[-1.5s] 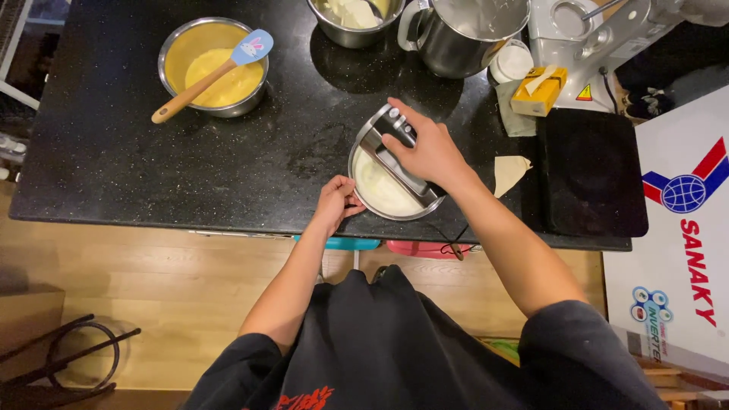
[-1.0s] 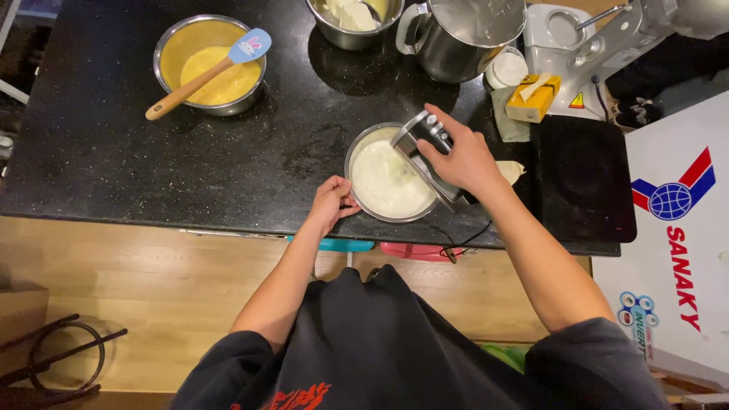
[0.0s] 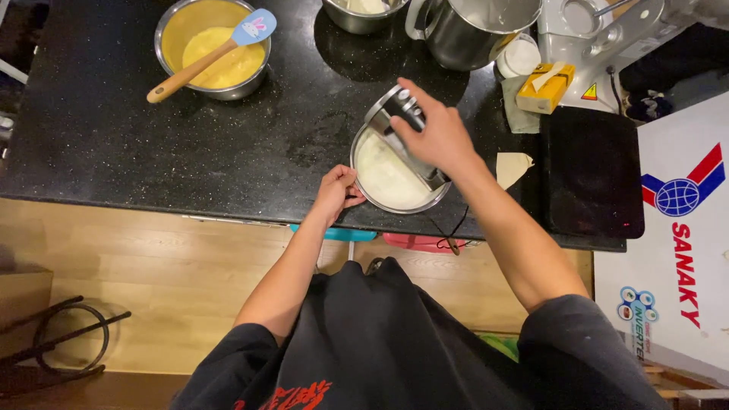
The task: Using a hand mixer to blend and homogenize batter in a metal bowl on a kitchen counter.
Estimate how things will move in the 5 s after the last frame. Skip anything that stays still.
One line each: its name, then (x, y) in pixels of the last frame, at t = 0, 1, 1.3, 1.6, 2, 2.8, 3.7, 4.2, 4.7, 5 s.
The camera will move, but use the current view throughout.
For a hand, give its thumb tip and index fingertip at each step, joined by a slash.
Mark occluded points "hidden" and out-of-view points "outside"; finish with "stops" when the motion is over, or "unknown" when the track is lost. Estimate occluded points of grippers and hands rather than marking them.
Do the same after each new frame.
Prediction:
silver and black hand mixer: (408, 137) (399, 150) (421, 143) (413, 162) (419, 161) (416, 152) (424, 151) (426, 158) (402, 154) (410, 133)
right hand: (389, 127)/(392, 83) (386, 143)/(387, 102) (408, 135)/(412, 93) (403, 151)/(404, 112) (407, 152)/(410, 114) (411, 142)/(415, 105) (416, 139)/(424, 99) (416, 151)/(423, 108) (385, 141)/(385, 101) (396, 125)/(399, 82)

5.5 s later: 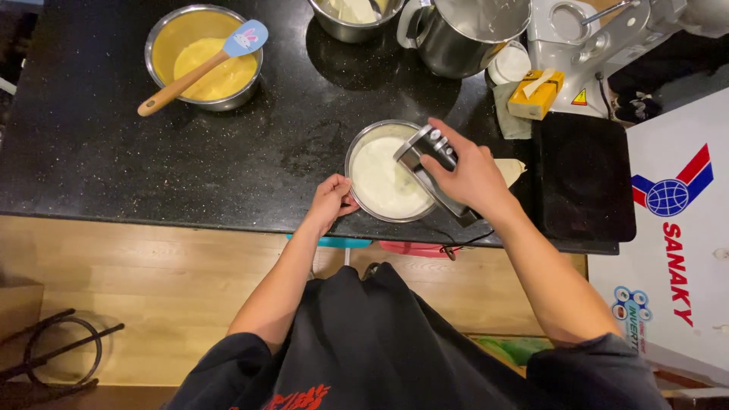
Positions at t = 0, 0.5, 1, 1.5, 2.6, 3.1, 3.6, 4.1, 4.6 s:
silver and black hand mixer: (435, 171) (399, 178) (415, 162) (382, 170) (404, 163) (458, 185) (442, 174) (454, 192) (417, 160)
left hand: (348, 180)/(352, 186) (347, 179)/(351, 185) (349, 181)/(351, 185) (352, 167)/(349, 168) (348, 164)/(354, 171) (355, 196)/(362, 199) (361, 198)/(368, 202) stops
right hand: (424, 161)/(431, 120) (382, 167)/(384, 127) (404, 152)/(413, 112) (372, 154)/(387, 117) (385, 145)/(397, 114) (447, 177)/(444, 140) (432, 166)/(427, 126) (443, 190)/(437, 145) (409, 153)/(413, 111)

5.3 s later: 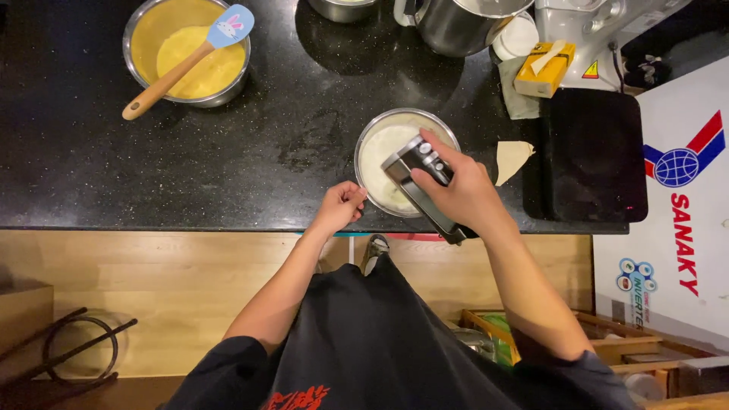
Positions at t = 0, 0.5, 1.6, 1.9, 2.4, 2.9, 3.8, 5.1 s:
silver and black hand mixer: (425, 184) (431, 149) (448, 171) (422, 173) (438, 174) (447, 164) (422, 155) (420, 166)
left hand: (365, 191)/(365, 198) (366, 190)/(366, 195) (365, 191)/(363, 192) (365, 190)/(362, 187) (356, 169)/(353, 169) (354, 168)/(351, 166) (335, 112)/(346, 142) (345, 168)/(345, 168)
right hand: (411, 173)/(418, 128) (423, 140)/(433, 96) (435, 161)/(442, 117) (411, 167)/(418, 119) (422, 168)/(435, 123) (432, 159)/(446, 111) (411, 149)/(413, 106) (408, 155)/(410, 111)

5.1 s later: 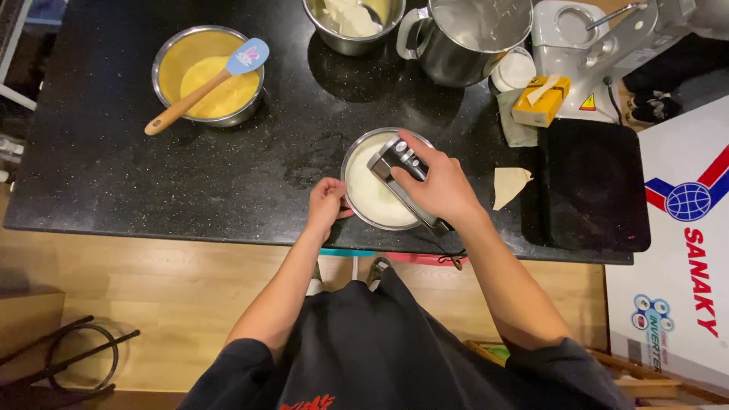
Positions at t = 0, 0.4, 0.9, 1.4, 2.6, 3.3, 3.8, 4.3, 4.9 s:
right hand: (396, 170)/(399, 131) (394, 168)/(397, 129) (391, 174)/(394, 132) (396, 169)/(401, 130) (397, 165)/(402, 124) (399, 167)/(403, 126) (399, 164)/(402, 124) (398, 167)/(399, 129) (416, 136)/(404, 126)

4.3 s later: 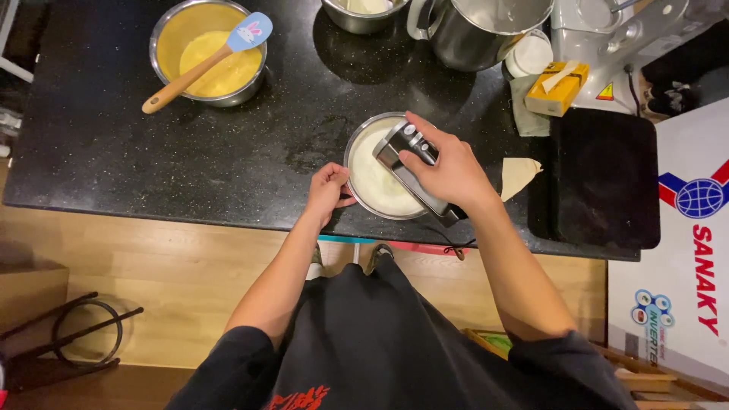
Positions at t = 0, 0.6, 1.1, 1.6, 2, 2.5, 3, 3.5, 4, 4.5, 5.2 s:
silver and black hand mixer: (416, 167) (412, 162) (405, 173) (420, 170) (395, 157) (426, 165) (405, 171) (413, 153) (420, 172) (398, 168) (401, 159)
right hand: (404, 156)/(407, 115) (425, 124)/(413, 113) (414, 133)/(399, 121) (430, 130)/(416, 119) (381, 148)/(391, 106) (413, 156)/(425, 115) (389, 163)/(396, 120) (400, 147)/(410, 104) (404, 168)/(413, 124) (388, 165)/(390, 123) (389, 156)/(396, 112)

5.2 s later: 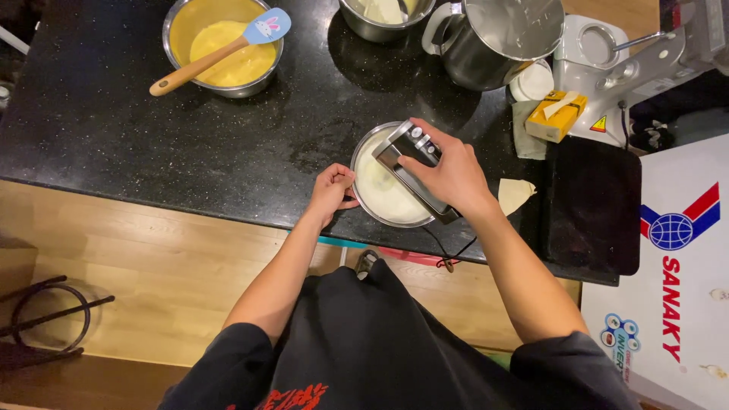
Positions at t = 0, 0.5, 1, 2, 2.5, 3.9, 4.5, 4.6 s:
silver and black hand mixer: (415, 167) (434, 185) (404, 168) (413, 157) (414, 188) (414, 173) stops
right hand: (404, 163)/(414, 122) (421, 179)/(431, 137) (392, 162)/(397, 119) (398, 151)/(411, 109) (396, 182)/(408, 141) (400, 162)/(416, 126) (400, 160)/(415, 126) (403, 157)/(421, 125)

